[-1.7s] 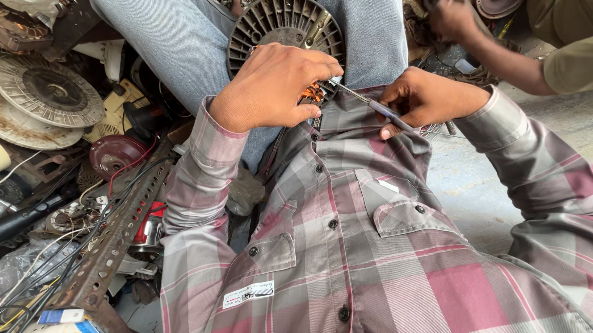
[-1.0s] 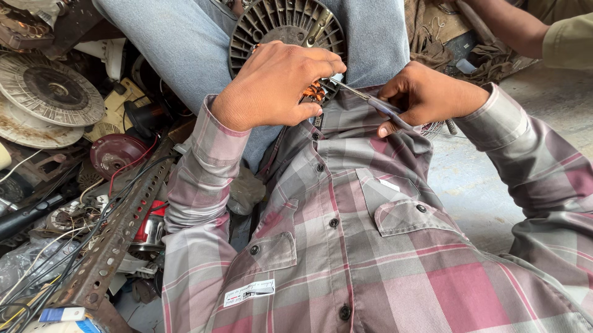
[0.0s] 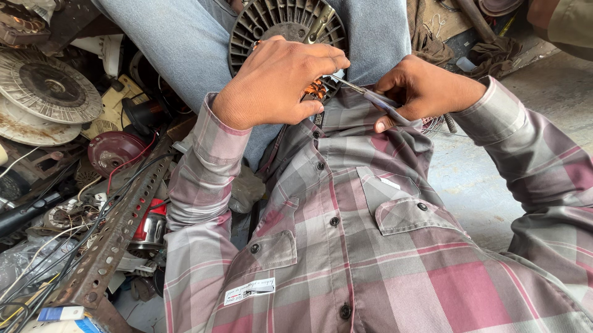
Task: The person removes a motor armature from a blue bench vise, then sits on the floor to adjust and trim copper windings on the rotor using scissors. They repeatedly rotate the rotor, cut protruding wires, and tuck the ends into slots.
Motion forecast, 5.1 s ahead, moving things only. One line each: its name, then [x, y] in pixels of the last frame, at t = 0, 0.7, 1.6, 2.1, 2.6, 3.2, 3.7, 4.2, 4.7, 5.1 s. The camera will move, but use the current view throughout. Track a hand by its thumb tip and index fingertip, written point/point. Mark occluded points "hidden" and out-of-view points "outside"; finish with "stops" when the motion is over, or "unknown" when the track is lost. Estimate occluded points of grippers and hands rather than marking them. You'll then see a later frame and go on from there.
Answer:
copper-wound motor armature with shaft: [314, 87] [313, 84] [287, 54] [287, 54] [287, 54] [282, 68] [278, 59] [272, 68] [277, 61] [270, 64]
metal scissors: [369, 94] [380, 80] [338, 82] stops
left hand: [318, 105]/[342, 65] [328, 109]/[348, 35] [147, 69]/[126, 60] unknown
right hand: [380, 130]/[381, 115] [388, 116]/[404, 77] [360, 28]/[373, 23] [415, 11]/[424, 7] [397, 28]/[392, 16] [334, 78]/[344, 44] [301, 51]/[298, 32] [289, 52]/[288, 52] outside [329, 104]/[316, 94]

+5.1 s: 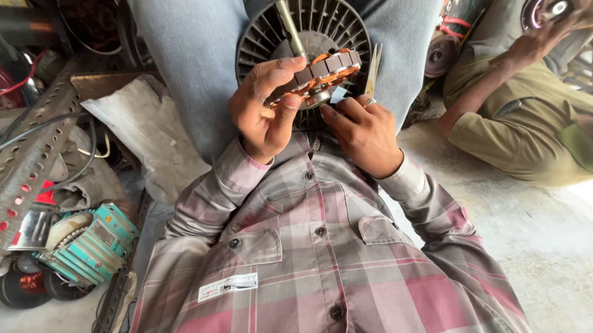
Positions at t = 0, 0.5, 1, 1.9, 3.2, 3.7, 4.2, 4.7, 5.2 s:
copper-wound motor armature with shaft: [313, 78] [324, 81] [331, 80] [333, 81] [338, 78] [331, 83] [325, 77] stops
small white insulation paper piece: [338, 94] hidden hidden [349, 97] [346, 97] [352, 108] hidden hidden hidden
left hand: [300, 96]/[289, 71] [312, 114]/[299, 95] [363, 266]/[363, 269] [327, 106]/[331, 100] [336, 107]/[339, 95] [333, 101]/[300, 29] [341, 104]/[290, 60] [331, 97]/[302, 72] [341, 99]/[323, 82]
right hand: [328, 124]/[321, 111] [330, 117]/[325, 108] [318, 113]/[325, 109] [360, 93]/[356, 92] [350, 90]/[346, 89] [359, 97]/[356, 97] [374, 127]/[393, 109] [374, 131]/[397, 111] [374, 134]/[394, 115]

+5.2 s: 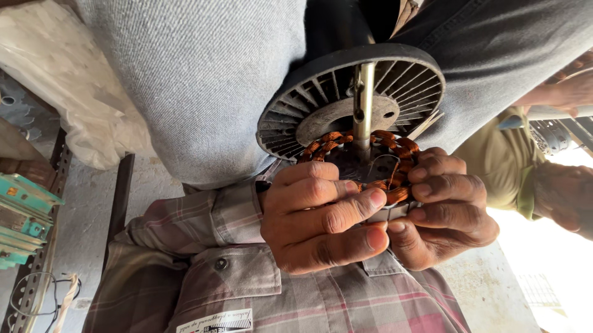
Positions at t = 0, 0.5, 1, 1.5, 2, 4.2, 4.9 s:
copper-wound motor armature with shaft: [369, 168] [380, 176] [365, 157] [348, 112] [348, 112] [362, 138] [365, 162]
small white insulation paper piece: hidden hidden hidden [328, 163] [305, 159] hidden [375, 182]
left hand: [392, 234]/[387, 230] [386, 189]/[423, 175] [378, 181]/[398, 177] [334, 182]/[329, 165] [306, 161]/[302, 161] [344, 160]/[354, 142] [359, 192]/[373, 167]
right hand: [394, 231]/[420, 216] [428, 215]/[439, 157] [352, 122]/[369, 116] [338, 157]/[338, 154] [335, 151]/[350, 140] outside [394, 177]/[395, 185]

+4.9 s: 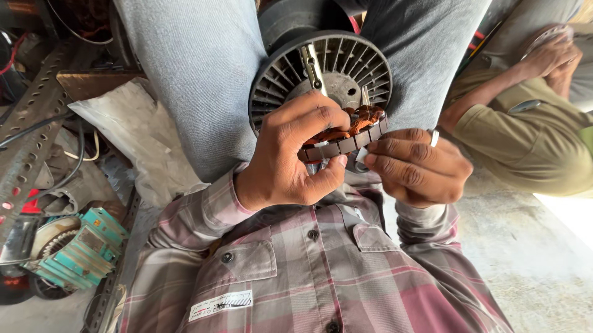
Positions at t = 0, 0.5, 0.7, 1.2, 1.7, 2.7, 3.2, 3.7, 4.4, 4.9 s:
copper-wound motor armature with shaft: [345, 136] [345, 133] [346, 132] [347, 130] [350, 130] [349, 137] [348, 143] [343, 145] [331, 132] [325, 101]
small white insulation paper piece: [362, 155] [354, 148] [352, 148] [352, 146] hidden hidden hidden hidden hidden hidden
left hand: [339, 156]/[342, 129] [337, 150]/[338, 133] [337, 151]/[339, 134] [342, 151]/[341, 132] [348, 149]/[337, 134] [339, 158]/[331, 136] [360, 171]/[347, 140] [353, 172]/[347, 149] [318, 158]/[302, 97] [299, 121]/[300, 60]
right hand: [381, 150]/[377, 151] [363, 142]/[364, 144] [363, 140]/[360, 142] [375, 143]/[362, 141] [368, 144]/[363, 142] [366, 148]/[363, 146] [377, 184]/[390, 156] [382, 188]/[394, 164] [395, 149]/[408, 128] [308, 152]/[295, 140]

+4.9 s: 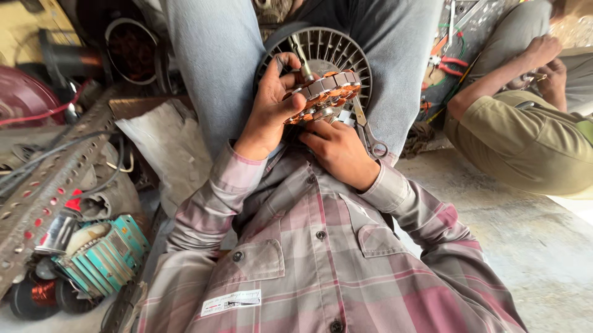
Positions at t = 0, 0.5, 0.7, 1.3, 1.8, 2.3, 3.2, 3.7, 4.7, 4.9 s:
copper-wound motor armature with shaft: [322, 97] [323, 92] [319, 89] [323, 93] [325, 107] [324, 106] [327, 119] [320, 82] [321, 86] [319, 82]
left hand: [298, 101]/[298, 64] [300, 85]/[295, 63] [292, 82]/[290, 60] [300, 105]/[283, 64] [312, 128]/[285, 71] [330, 149]/[322, 113] [326, 144]/[307, 87] [294, 75]/[294, 60] [309, 88]/[313, 88] [314, 98]/[310, 93]
right hand: [313, 150]/[300, 138] [374, 101]/[377, 94] [352, 105]/[361, 95] [320, 119]/[328, 115] [342, 104]/[361, 96] [356, 131]/[365, 115] [385, 124]/[386, 107] [309, 104]/[321, 98] [372, 139]/[380, 124] [428, 73]/[431, 65]

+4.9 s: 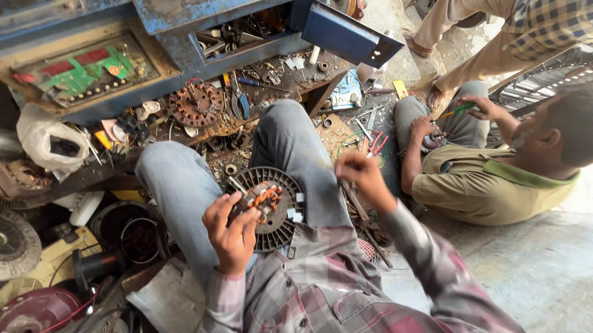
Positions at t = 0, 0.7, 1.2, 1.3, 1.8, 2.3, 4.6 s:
left hand: [259, 212]/[254, 210] [203, 234]/[191, 230] [348, 265]/[330, 246] [323, 223]/[304, 210] [228, 107]/[222, 112] [238, 122]/[224, 134] [134, 59]/[150, 64]

